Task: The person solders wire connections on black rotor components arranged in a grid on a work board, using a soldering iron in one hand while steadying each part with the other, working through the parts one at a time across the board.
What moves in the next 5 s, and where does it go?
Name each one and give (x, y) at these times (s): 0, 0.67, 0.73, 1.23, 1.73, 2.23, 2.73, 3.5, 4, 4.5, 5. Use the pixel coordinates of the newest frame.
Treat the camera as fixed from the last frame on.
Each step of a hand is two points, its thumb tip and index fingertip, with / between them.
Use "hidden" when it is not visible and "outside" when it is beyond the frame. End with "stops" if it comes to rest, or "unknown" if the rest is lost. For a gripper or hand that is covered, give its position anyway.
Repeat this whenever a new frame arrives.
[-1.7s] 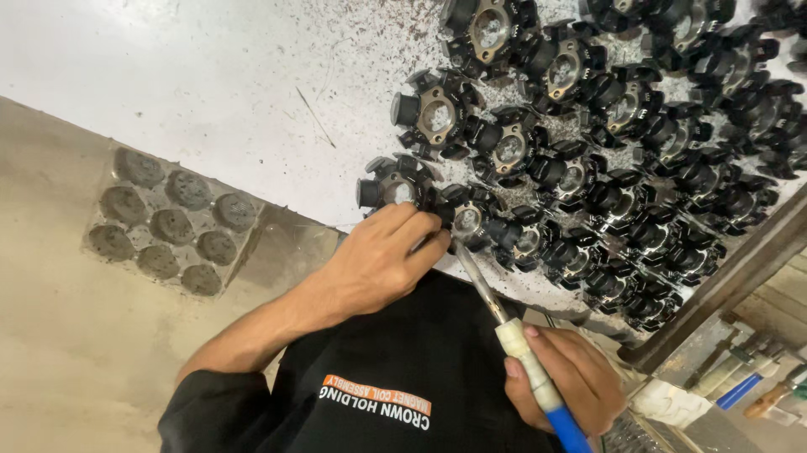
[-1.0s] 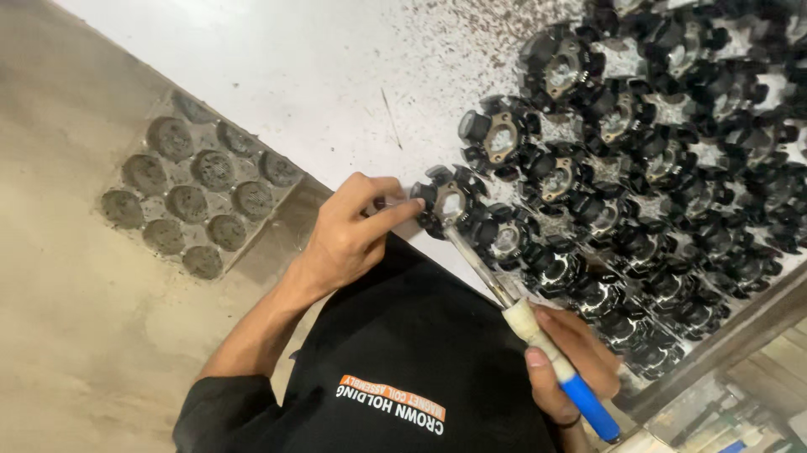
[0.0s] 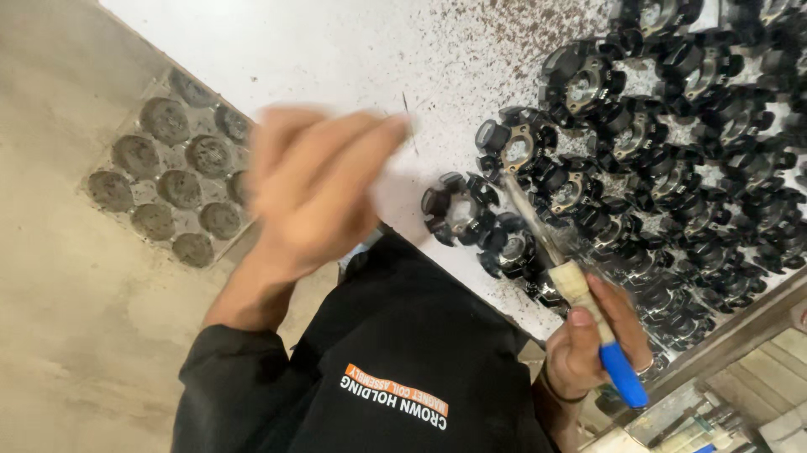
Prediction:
soldering iron with blue handle: (575, 289) (571, 284) (569, 282) (621, 284) (643, 221) (685, 190) (748, 139) (758, 117) (794, 128) outside outside
thin solder wire: (342, 187) (346, 168) (343, 169) (368, 134) (392, 101) (389, 113) (401, 70) (410, 90) (410, 68) (397, 79) (386, 88)
left hand: (381, 142)/(400, 130) (464, 176)/(482, 150) (466, 178)/(483, 154) (415, 116)/(448, 96) (536, 88)/(541, 76) (548, 88)/(555, 75) outside (608, 21)/(632, 3) outside unknown
right hand: (584, 316)/(611, 293) (576, 296)/(602, 268) (570, 292)/(596, 266) (626, 293)/(641, 266) (652, 240)/(682, 220) (703, 198)/(709, 182) (764, 165)/(793, 135) (788, 123)/(800, 106) outside outside outside

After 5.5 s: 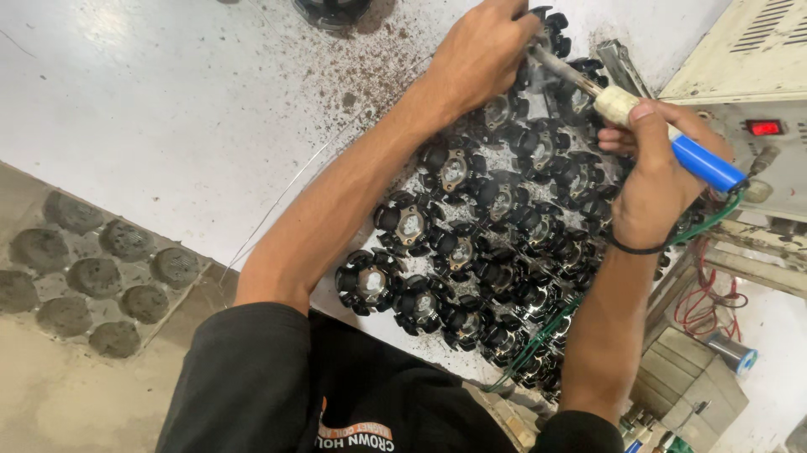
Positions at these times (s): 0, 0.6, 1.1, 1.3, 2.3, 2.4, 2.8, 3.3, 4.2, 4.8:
soldering iron with blue handle: (627, 113) (657, 358) outside outside (602, 415) stops
soldering iron with cream handle: hidden hidden (622, 433) (622, 433) (622, 433) (622, 433) (624, 431) outside (430, 309) (423, 328)
soldering iron with teal collar: hidden hidden (603, 430) (603, 430) outside outside (601, 431) stops
thin solder wire: (300, 175) (294, 110) hidden hidden (438, 409) (438, 411) (443, 400) (479, 427) (358, 357) (240, 290)
left hand: (514, 45)/(526, 31) outside unknown
right hand: (649, 109)/(659, 103) (655, 361)/(676, 357) outside outside/(562, 435) outside outside (609, 436)/(616, 438) outside (449, 335)/(438, 300) (442, 355)/(435, 322)

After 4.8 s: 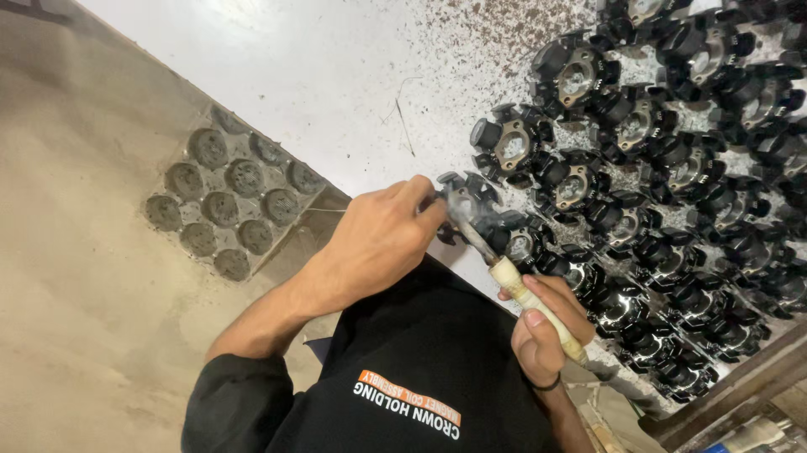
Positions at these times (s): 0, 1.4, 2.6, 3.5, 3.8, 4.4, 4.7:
soldering iron with cream handle: (516, 286) (584, 272) (567, 222) (625, 229) (640, 164) (626, 159) (629, 157)
left hand: (425, 228)/(436, 210) (439, 210)/(450, 198) (471, 146)/(485, 137) (478, 142)/(485, 126) (559, 57)/(627, 34) (536, 59)/(535, 62) (535, 61)/(537, 61)
right hand: (536, 319)/(531, 281) (606, 313)/(606, 286) (590, 250)/(585, 211) (652, 261)/(652, 229) (670, 195)/(668, 157) (648, 184)/(640, 149) (652, 182)/(643, 147)

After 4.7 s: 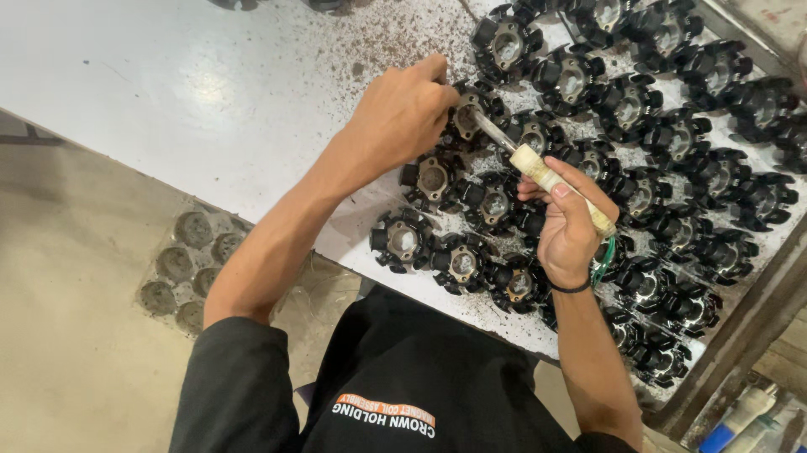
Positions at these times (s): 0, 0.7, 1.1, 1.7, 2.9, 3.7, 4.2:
soldering iron with cream handle: (538, 170) (538, 172) (538, 171) (617, 157) (560, 99) (550, 98) (608, 19)
thin solder wire: hidden hidden hidden (319, 234) (345, 207) (342, 201) (381, 168)
left hand: (440, 109)/(442, 109) (442, 110)/(449, 108) (441, 113)/(443, 114) (447, 114)/(466, 112) (477, 28)/(476, 32) (471, 22)/(477, 24) outside
right hand: (561, 188)/(548, 160) (557, 192)/(544, 163) (560, 192)/(547, 164) (630, 177)/(622, 143) (576, 110)/(566, 85) (563, 111)/(555, 85) (626, 29)/(621, 3)

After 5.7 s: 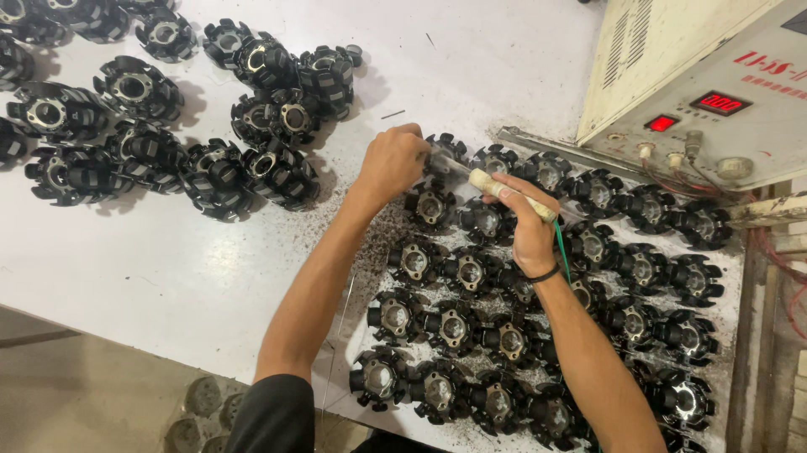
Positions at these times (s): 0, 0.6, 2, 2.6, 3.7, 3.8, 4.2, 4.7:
soldering iron with cream handle: (492, 186) (515, 174) (550, 202) (578, 196) (540, 257) (539, 256) (539, 255) (579, 264)
thin solder wire: (347, 302) hidden (378, 290) hidden (339, 392) stops
left hand: (420, 149)/(431, 151) (428, 139)/(430, 139) (472, 169)/(473, 173) (468, 171)/(477, 163) (462, 219)/(472, 219) (463, 223)/(462, 223) (459, 221)/(459, 222) (452, 237)/(457, 232)
right hand: (508, 193)/(497, 176) (527, 182)/(517, 165) (567, 210)/(552, 194) (594, 207)/(580, 190) (557, 267)/(543, 248) (562, 267)/(547, 248) (561, 266)/(547, 247) (594, 282)/(582, 265)

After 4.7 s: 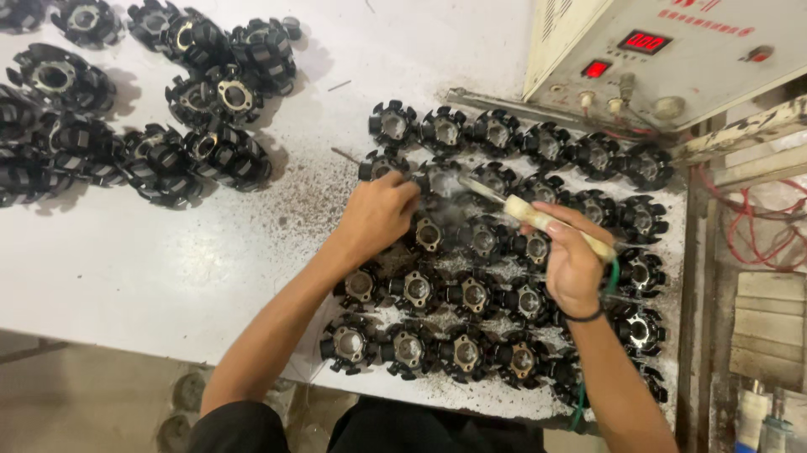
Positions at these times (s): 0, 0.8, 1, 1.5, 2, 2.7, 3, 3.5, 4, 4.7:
soldering iron with cream handle: (531, 214) (487, 271) (492, 269) (491, 267) (496, 320) (479, 329) (479, 331) (480, 330) (484, 380) (479, 388)
left hand: (410, 203)/(415, 198) (407, 242)/(415, 237) (408, 240)/(414, 236) (404, 241)/(415, 230) (392, 289)/(405, 276) (396, 305)/(400, 294) (394, 302)/(403, 289) (397, 299)/(402, 287) (370, 359)/(384, 341) (381, 371)/(390, 352)
right hand: (546, 230)/(533, 215) (509, 282)/(494, 264) (511, 282)/(498, 264) (513, 284)/(497, 265) (524, 333)/(515, 313) (501, 345)/(487, 323) (506, 347)/(492, 324) (504, 347)/(489, 321) (511, 402)/(495, 372) (500, 410)/(481, 380)

